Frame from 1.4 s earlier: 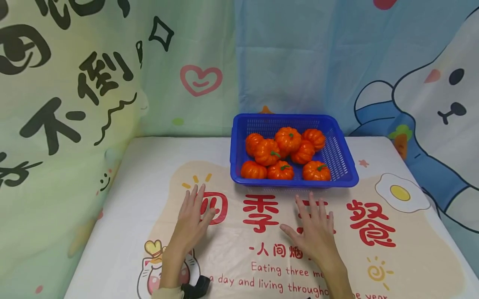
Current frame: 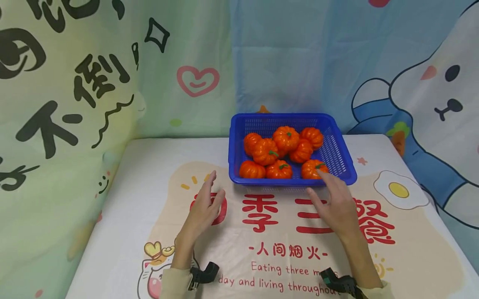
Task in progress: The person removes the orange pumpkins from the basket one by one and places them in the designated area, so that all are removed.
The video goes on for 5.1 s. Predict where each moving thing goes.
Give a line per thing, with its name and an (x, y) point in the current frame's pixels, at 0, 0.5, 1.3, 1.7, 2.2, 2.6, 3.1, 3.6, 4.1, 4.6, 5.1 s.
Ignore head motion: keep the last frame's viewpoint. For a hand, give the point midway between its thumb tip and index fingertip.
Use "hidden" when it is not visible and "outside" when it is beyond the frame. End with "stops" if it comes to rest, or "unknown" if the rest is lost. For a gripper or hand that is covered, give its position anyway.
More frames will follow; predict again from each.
small orange pumpkin: (265, 152) (265, 152) (265, 152) (265, 152) (266, 152) (266, 152) (267, 151) (255, 149) (250, 153) (234, 152) (210, 152)
left hand: (227, 179) (238, 162) (262, 149) (270, 150) (272, 152) (272, 152) (272, 151) (259, 148) (252, 153) (236, 153) (213, 154)
right hand: (316, 180) (341, 152) (345, 143) stops

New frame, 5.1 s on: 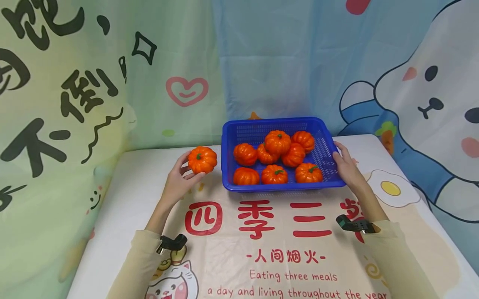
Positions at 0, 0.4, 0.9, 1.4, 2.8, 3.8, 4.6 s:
small orange pumpkin: (202, 160) (159, 158) (139, 168) stops
left hand: (205, 161) (165, 159) (143, 167) (143, 169) (160, 179) (205, 185) (230, 178)

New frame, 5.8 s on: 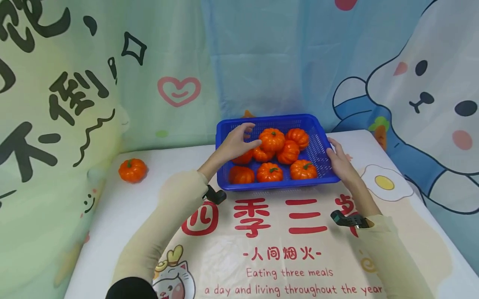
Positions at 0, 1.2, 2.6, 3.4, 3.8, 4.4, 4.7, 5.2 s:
small orange pumpkin: (272, 140) (272, 140) (257, 133) (173, 198) (165, 187) (165, 168) stops
left hand: (264, 134) (276, 137) (254, 134) (175, 198) (167, 188) (169, 169) stops

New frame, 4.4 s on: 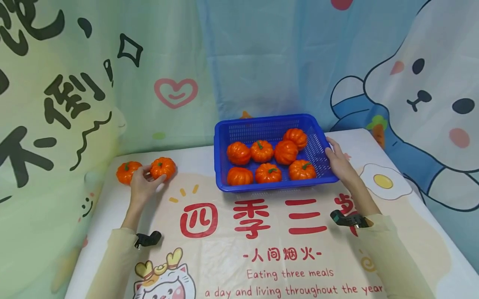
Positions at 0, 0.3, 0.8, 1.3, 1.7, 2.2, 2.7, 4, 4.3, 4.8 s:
left hand: (167, 170) (167, 171) (167, 170) (167, 170) (167, 171) (168, 168) (191, 175) (229, 152) (236, 141) (248, 140)

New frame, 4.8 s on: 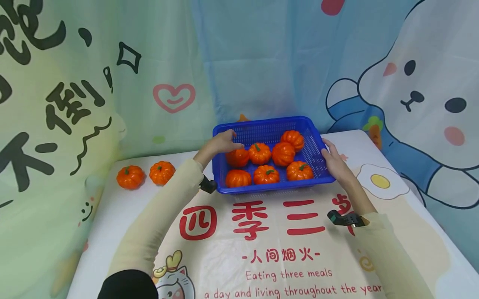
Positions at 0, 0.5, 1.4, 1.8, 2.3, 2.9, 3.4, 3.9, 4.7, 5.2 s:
small orange pumpkin: (237, 156) (236, 155) (236, 157) (241, 146) (219, 160) (188, 209) (195, 170) stops
left hand: (245, 142) (245, 143) (248, 153) (245, 141) (223, 160) (194, 206) (199, 171) (202, 168) (202, 167) (199, 165)

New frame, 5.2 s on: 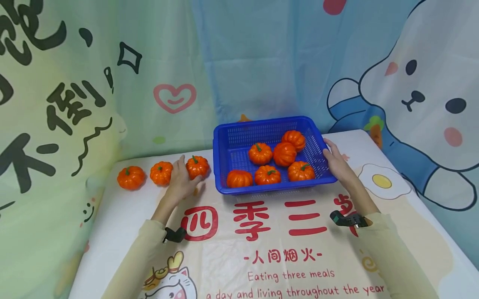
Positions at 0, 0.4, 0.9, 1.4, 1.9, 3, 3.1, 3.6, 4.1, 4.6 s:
left hand: (200, 165) (205, 168) (217, 174) (230, 168) (237, 168) (251, 170) (249, 172) (247, 179) (251, 176) (251, 179)

